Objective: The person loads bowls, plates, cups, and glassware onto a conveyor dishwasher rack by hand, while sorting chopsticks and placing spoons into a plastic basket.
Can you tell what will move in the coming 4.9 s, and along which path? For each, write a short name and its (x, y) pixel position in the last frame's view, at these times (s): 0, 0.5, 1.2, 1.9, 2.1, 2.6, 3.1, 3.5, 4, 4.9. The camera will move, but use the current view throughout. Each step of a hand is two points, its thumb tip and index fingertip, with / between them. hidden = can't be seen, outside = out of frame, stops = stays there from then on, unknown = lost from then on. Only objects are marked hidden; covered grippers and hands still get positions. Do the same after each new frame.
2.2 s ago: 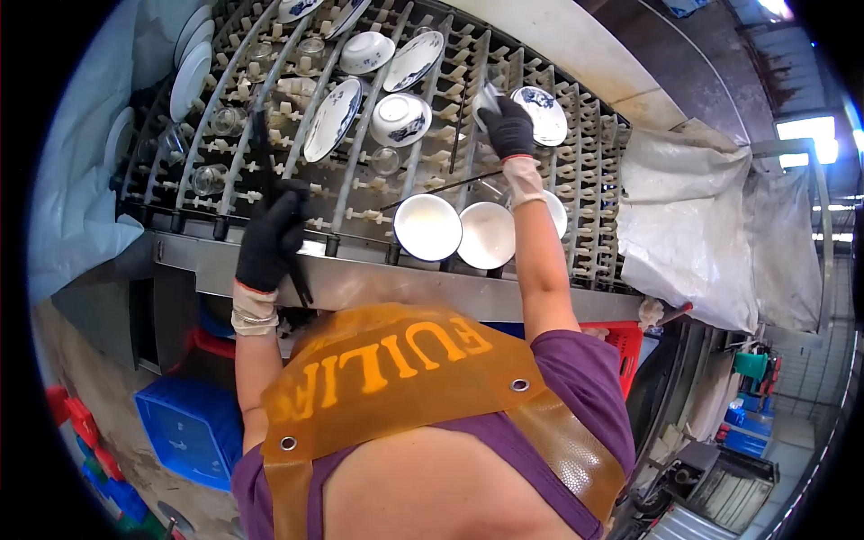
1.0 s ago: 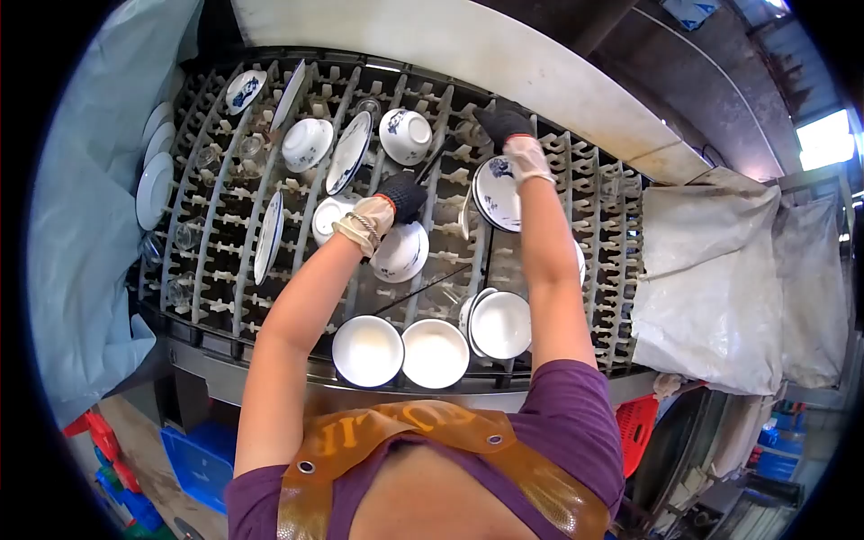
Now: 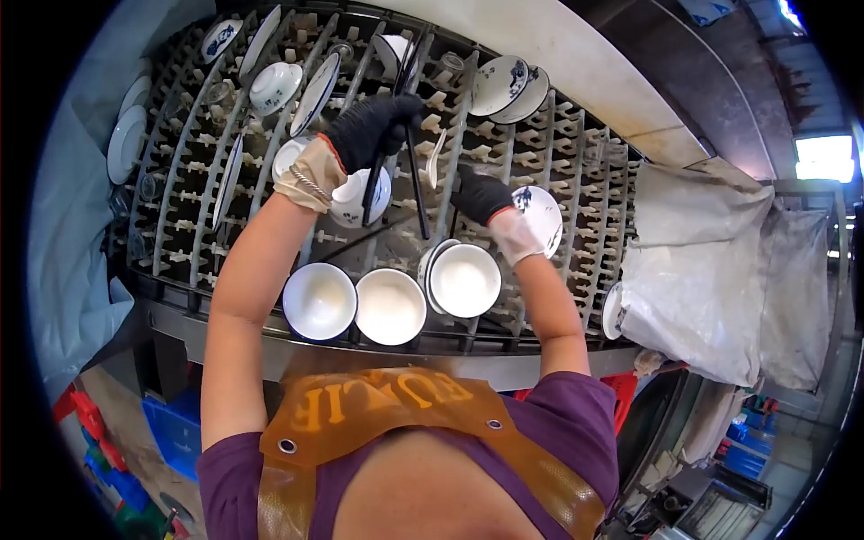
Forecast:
bunch of black chopsticks: (409, 135) (428, 151) (371, 211) (214, 324) (306, 337) (274, 321) (292, 255) (372, 216) (461, 186) (387, 320)
blue-rimmed white bowl: (320, 301) (320, 301) (320, 301) (320, 301) (319, 300) (314, 306) (317, 292) (329, 255) stops
blue-rimmed white bowl: (390, 306) (390, 306) (390, 306) (390, 306) (390, 306) (390, 306) (407, 212) (417, 187) stops
blue-rimmed white bowl: (464, 281) (464, 281) (464, 281) (461, 255) (495, 186) (484, 187) (484, 187) (484, 187) (499, 177) (531, 210)
blue-rimmed white bowl: (447, 275) (447, 275) (447, 275) (447, 275) (447, 275) (472, 288) (467, 279) stops
blue-patterned plate: (537, 221) (537, 221) (537, 221) (537, 221) (537, 221) (537, 221) (537, 221) (535, 220) (538, 150) (538, 150)
pair of blue-patterned plates: hidden hidden hidden (639, 268) (639, 268) (639, 268) (639, 268) (639, 268) (639, 268) (634, 248)
clear drinking glass: hidden hidden hidden hidden hidden hidden hidden hidden (527, 311) (501, 294)
left hand: (414, 105)/(412, 121) (442, 131)/(457, 134) (348, 238)/(344, 223) (253, 333)/(264, 307) (321, 368)/(315, 338) (302, 332)/(299, 321) (306, 295)/(303, 283) (400, 241)/(396, 225) (485, 159)/(486, 152) (382, 297)/(390, 268)
right hand: (454, 191)/(462, 167) (472, 110)/(483, 84) (552, 257)/(549, 249) (487, 271)/(489, 257) (517, 188)/(525, 173) (493, 295)/(490, 272) (423, 259)/(425, 232) (550, 192)/(559, 180) (525, 331)/(536, 302) (634, 242)/(643, 235)

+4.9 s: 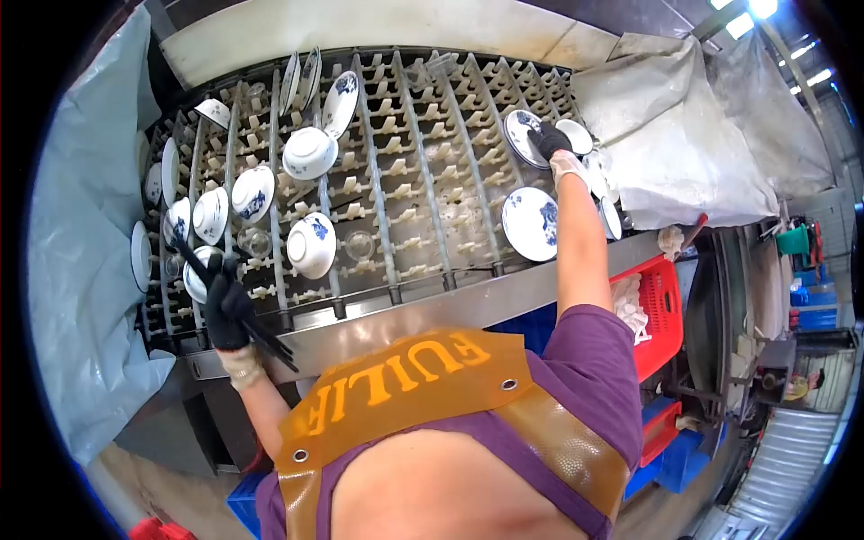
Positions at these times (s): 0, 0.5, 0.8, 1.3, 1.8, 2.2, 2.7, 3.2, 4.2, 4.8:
bunch of black chopsticks: (232, 300) (257, 315) (321, 138) (305, 127) (304, 122) (301, 130) (295, 133) (398, 254) (508, 295) (508, 292)
blue-rimmed white bowl: (309, 153) (309, 153) (309, 153) (302, 157) (302, 162) (302, 167) stops
pair of blue-patterned plates: (529, 138) (489, 123) (416, 129) (410, 149) stops
small floral bowl: hidden hidden (571, 176) (571, 176) (571, 176) (571, 176) (570, 184) (490, 127) stops
clear drinking glass: hidden hidden hidden (575, 222) (575, 222) (575, 222) (575, 222) (575, 222) (482, 240) (453, 251)
clear drinking glass: (420, 74) (420, 74) (418, 73) (414, 72) (386, 75) (386, 75) (386, 75) hidden hidden hidden
clear drinking glass: (443, 63) (443, 63) (443, 63) (443, 63) (429, 57) (423, 77) (423, 77) (423, 77) hidden hidden
left hand: (216, 281)/(217, 256) (254, 296)/(250, 275) (330, 161)/(320, 138) (313, 156)/(298, 148) (313, 151)/(294, 144) (309, 153)/(292, 142) (312, 154)/(299, 151) (414, 250)/(420, 238) (504, 256)/(518, 251) (494, 272)/(516, 260)
right hand: (526, 132)/(539, 123) (514, 135)/(514, 126) (438, 92)/(432, 91) (404, 82)/(423, 60) (422, 61)/(410, 48) (440, 81)/(443, 66) (563, 181)/(557, 167) (528, 184)/(525, 173) (574, 227)/(592, 197) (592, 177)/(604, 161)

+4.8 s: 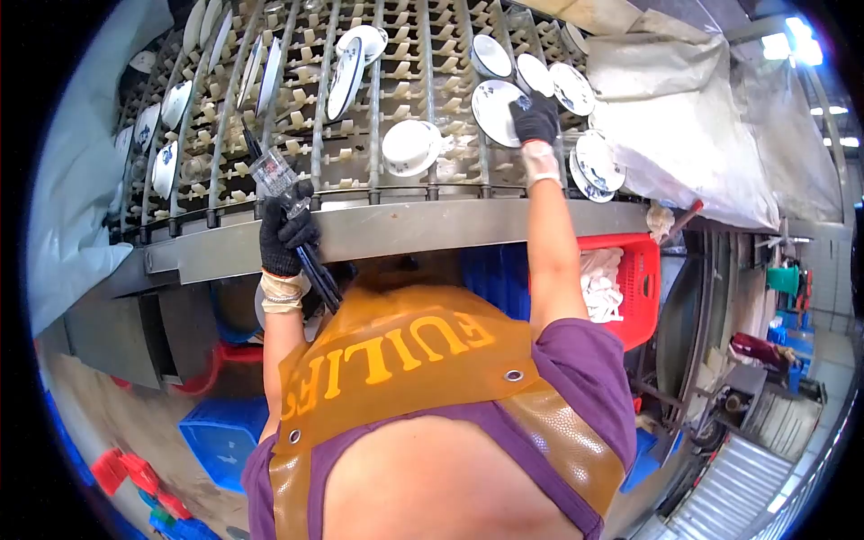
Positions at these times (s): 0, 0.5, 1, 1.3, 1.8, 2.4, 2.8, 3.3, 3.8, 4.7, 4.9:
bunch of black chopsticks: (289, 223) (310, 212) (330, 212) (339, 216) (352, 214) (366, 206) (368, 207) (385, 212) (400, 208) (465, 189) (467, 204)
clear drinking glass: (274, 175) (287, 181) (303, 182) (306, 183) (320, 185) (339, 195) (348, 201) (365, 201) (387, 197) (440, 184) (434, 188)
blue-patterned plate: (501, 112) (453, 130) stops
blue-patterned bowl: (491, 57) (488, 55) (448, 55) stops
small floral bowl: (535, 76) (535, 76) (535, 76) (522, 69) (498, 93) stops
blue-patterned plate: (572, 89) (572, 89) (572, 89) (572, 89) (566, 85) (544, 76) (536, 101) stops
small floral bowl: hidden hidden hidden hidden (574, 39) (574, 39) (574, 39) (570, 34) (549, 46) stops
blue-patterned plate: hidden hidden hidden hidden hidden hidden hidden (620, 117) (620, 117) (617, 139) (615, 123)
clear drinking glass: hidden hidden hidden hidden (516, 21) (516, 21) (516, 18) (524, 41) (524, 41) (524, 41) hidden
left hand: (270, 196)/(306, 185) (293, 198)/(323, 186) (318, 199)/(331, 181) (323, 201)/(340, 184) (341, 203)/(362, 188) (368, 209)/(373, 190) (374, 209)/(369, 187) (387, 211)/(377, 189) (406, 213)/(397, 191) (474, 189)/(460, 174) (469, 199)/(464, 186)
right hand: (504, 107)/(528, 90) (479, 73)/(494, 51) (499, 63)/(518, 46) (506, 83)/(515, 66) (559, 82)/(575, 76) (562, 71)/(563, 64) (520, 21)/(529, 8) (562, 37)/(574, 25) (575, 53)/(575, 48) (610, 120)/(601, 109) (616, 107)/(611, 94)

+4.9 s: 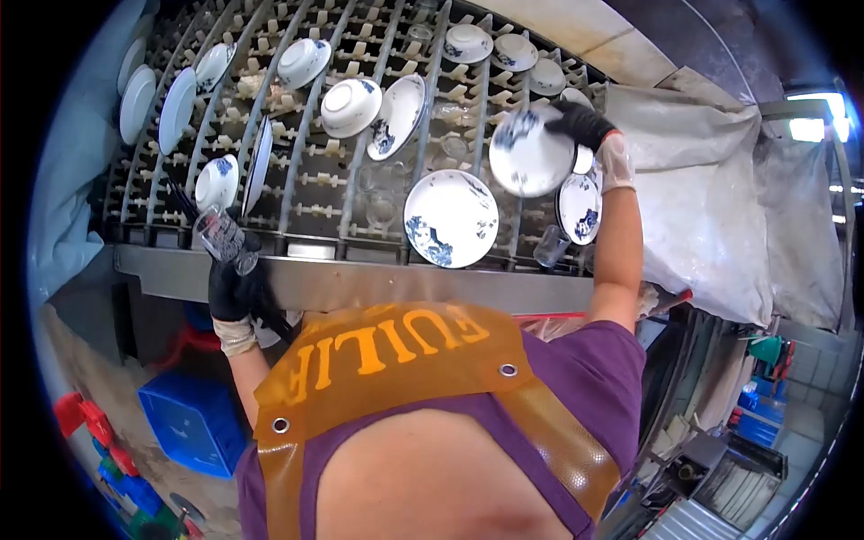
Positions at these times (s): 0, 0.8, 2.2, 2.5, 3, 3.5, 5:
bunch of black chopsticks: (232, 263) (252, 259) (300, 264) (318, 267) (291, 342) (311, 356) (269, 337)
clear drinking glass: (221, 236) (253, 242) (305, 248) (319, 250) (228, 334) (286, 362) hidden
blue-patterned plate: (532, 151) (512, 98) stops
large blue-patterned plate: (451, 219) (454, 198) (462, 83) stops
pair of blue-patterned plates: (581, 207) (581, 207) (581, 207) (581, 207) (569, 208) (535, 188) (509, 176)
clear drinking glass: (386, 178) (386, 178) (368, 182) (426, 209) (441, 213) stops
left hand: (225, 260)/(244, 237) (264, 271)/(267, 232) (313, 280)/(311, 230) (328, 276)/(322, 233) (251, 348)/(254, 321) (282, 358)/(293, 348) (256, 328)/(264, 316)
right hand: (542, 128)/(545, 108) (480, 164)/(482, 146) (367, 202)/(373, 161) (434, 230)/(438, 193) (585, 200)/(590, 186) (582, 173)/(571, 168) (534, 133)/(534, 123)

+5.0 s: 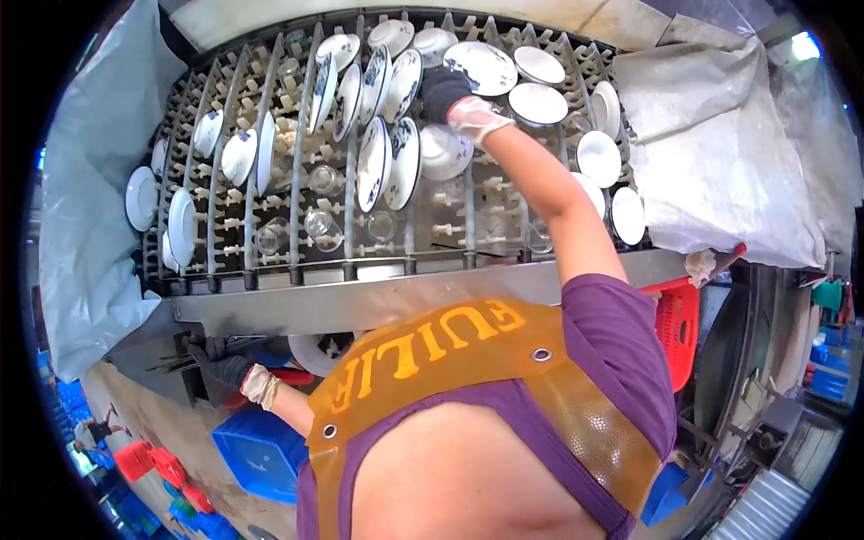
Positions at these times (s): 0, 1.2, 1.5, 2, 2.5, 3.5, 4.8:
bunch of black chopsticks: (209, 358) (275, 321) (283, 321) (304, 315) (320, 317) (355, 321) (383, 319)
blue-patterned plate: (481, 67) (493, 69) (485, 88) stops
blue-patterned bowl: (539, 65) (539, 65) (539, 65) (539, 65) (533, 70) (561, 75) (561, 75)
blue-patterned plate: hidden hidden hidden hidden hidden (614, 71) (606, 111)
left hand: (200, 351)/(201, 341) (235, 315)/(245, 313) (249, 319)/(243, 297) (254, 310)/(265, 302) (270, 306)/(290, 307) (311, 315)/(308, 292) (353, 317)/(341, 294)
right hand: (425, 108)/(425, 97) (503, 44)/(509, 34) (500, 46)/(510, 32) (509, 29)/(518, 29) (551, 77)/(548, 60) (632, 68)/(623, 51) (606, 83)/(610, 59)

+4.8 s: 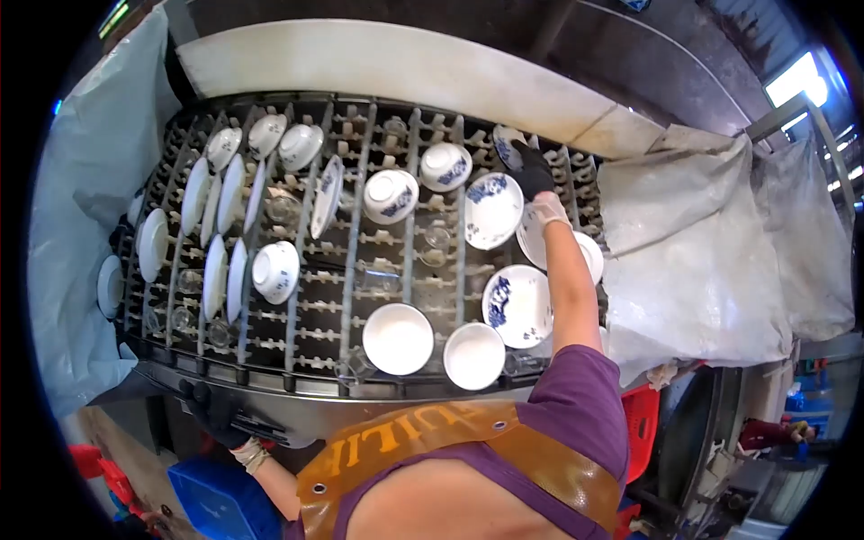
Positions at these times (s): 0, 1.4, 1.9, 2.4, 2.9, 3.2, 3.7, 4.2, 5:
bunch of black chopsticks: (216, 410) (276, 433) (288, 435) (295, 438) (298, 431) (322, 430) (340, 348) (360, 297) (435, 345)
blue-patterned plate: (520, 306) (522, 308) (544, 235) (534, 257) stops
small floral plate: (510, 148) (528, 174) stops
blue-rimmed white bowl: (398, 339) (398, 339) (398, 339) (398, 339) (398, 339) (400, 335) (441, 297) stops
blue-rimmed white bowl: (474, 355) (474, 355) (474, 355) (474, 355) (474, 355) (474, 355) (473, 346) (491, 311) (491, 311)
white plate: hidden (532, 334) (532, 334) (532, 334) (532, 334) (532, 334) (532, 334) (534, 318) (542, 253)
clear drinking glass: (379, 279) (379, 279) (379, 279) (369, 276) (376, 259) (382, 255) stops
clear drinking glass: (355, 366) (355, 366) (355, 366) (355, 366) (355, 366) (355, 366) (365, 364) (379, 316) (379, 316)
left hand: (191, 402)/(184, 382) (241, 425)/(239, 405) (260, 429)/(256, 408) (275, 432)/(272, 413) (288, 429)/(284, 406) (315, 420)/(309, 394) (361, 367)/(341, 354) (367, 301)/(361, 279) (439, 371)/(432, 328)
right hand: (502, 174)/(514, 142) (531, 286)/(528, 270) (569, 212)/(579, 206) (375, 289)/(372, 264) (368, 268)/(388, 239) (398, 324)/(390, 304) (477, 329)/(472, 312) (544, 305)/(543, 266) (529, 261)/(516, 256)

